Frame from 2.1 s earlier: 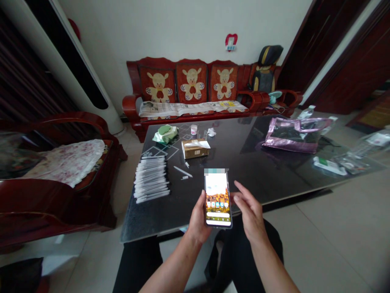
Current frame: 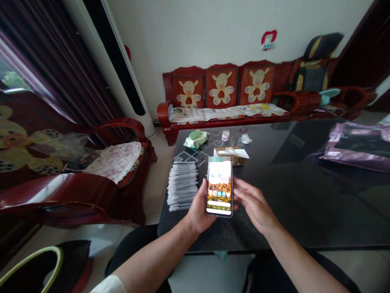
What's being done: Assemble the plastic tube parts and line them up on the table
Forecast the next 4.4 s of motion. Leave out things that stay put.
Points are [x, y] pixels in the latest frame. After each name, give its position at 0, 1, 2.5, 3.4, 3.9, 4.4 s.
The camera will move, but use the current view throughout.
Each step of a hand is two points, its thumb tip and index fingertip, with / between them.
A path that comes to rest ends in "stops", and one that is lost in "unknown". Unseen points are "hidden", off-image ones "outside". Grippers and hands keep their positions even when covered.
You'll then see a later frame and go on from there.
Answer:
smartphone: [219, 187] [215, 191] [217, 194] stops
left hand: [206, 180]/[226, 181] [204, 185]/[221, 186] [206, 188]/[222, 189] stops
right hand: [234, 189]/[228, 177] [226, 199]/[222, 181] [223, 199]/[221, 181] [222, 199]/[220, 182] [226, 193]/[222, 182] [226, 192]/[222, 182]

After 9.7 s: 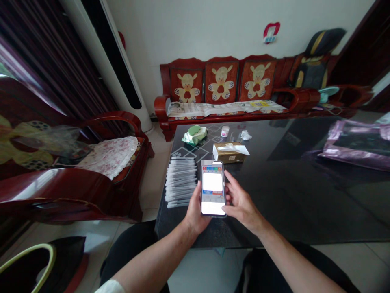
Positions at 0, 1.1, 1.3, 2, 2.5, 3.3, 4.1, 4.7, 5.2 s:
smartphone: [213, 189] [214, 189] [214, 189] [215, 190] [220, 195] [221, 195] [221, 197] stops
left hand: [202, 182]/[222, 183] [203, 182]/[219, 182] [203, 183]/[219, 182] [204, 183]/[220, 182] [210, 187]/[224, 187] [211, 188]/[225, 189] [212, 189]/[226, 190] stops
right hand: [222, 207]/[225, 172] [227, 200]/[226, 173] [227, 200]/[226, 174] [226, 197]/[226, 172] [222, 194]/[228, 172] [221, 195]/[228, 173] [224, 192]/[234, 170] [221, 195]/[236, 168] [220, 194]/[234, 168]

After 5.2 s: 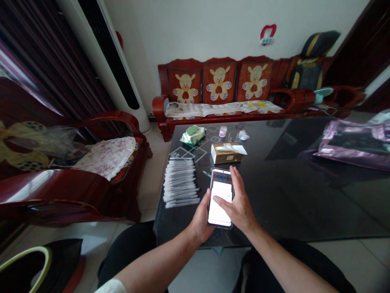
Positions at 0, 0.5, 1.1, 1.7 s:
right hand: [217, 194]/[232, 168] [226, 186]/[238, 167] [233, 184]/[236, 170] [233, 185]/[231, 173]

